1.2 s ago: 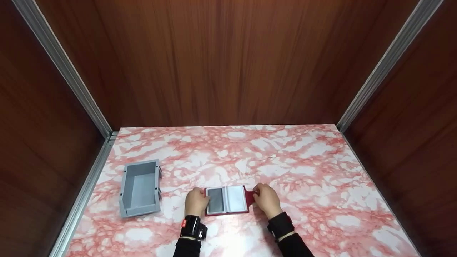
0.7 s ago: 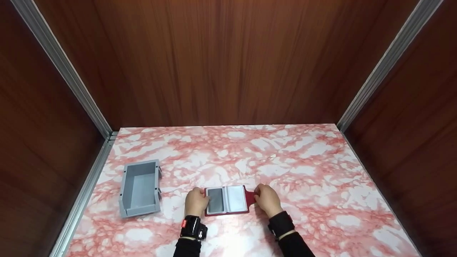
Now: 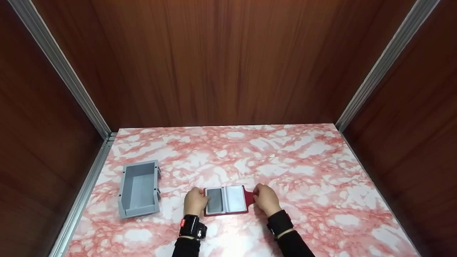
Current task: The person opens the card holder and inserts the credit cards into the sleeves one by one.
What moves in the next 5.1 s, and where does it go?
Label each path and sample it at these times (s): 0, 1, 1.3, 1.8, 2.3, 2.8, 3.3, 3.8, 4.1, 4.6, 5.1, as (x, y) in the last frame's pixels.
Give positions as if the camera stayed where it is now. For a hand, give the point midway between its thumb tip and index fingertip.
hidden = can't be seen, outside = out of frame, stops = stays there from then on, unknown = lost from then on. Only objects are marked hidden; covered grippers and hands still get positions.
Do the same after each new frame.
red card holder: (227, 200) (229, 199) (231, 199) (236, 199) stops
left hand: (209, 193) (214, 187) (219, 185) (231, 185) (238, 192) stops
right hand: (258, 193) (259, 192) (258, 192) (258, 192) (258, 192) (258, 192) (257, 192) (254, 191) (252, 191) (247, 191) (247, 190)

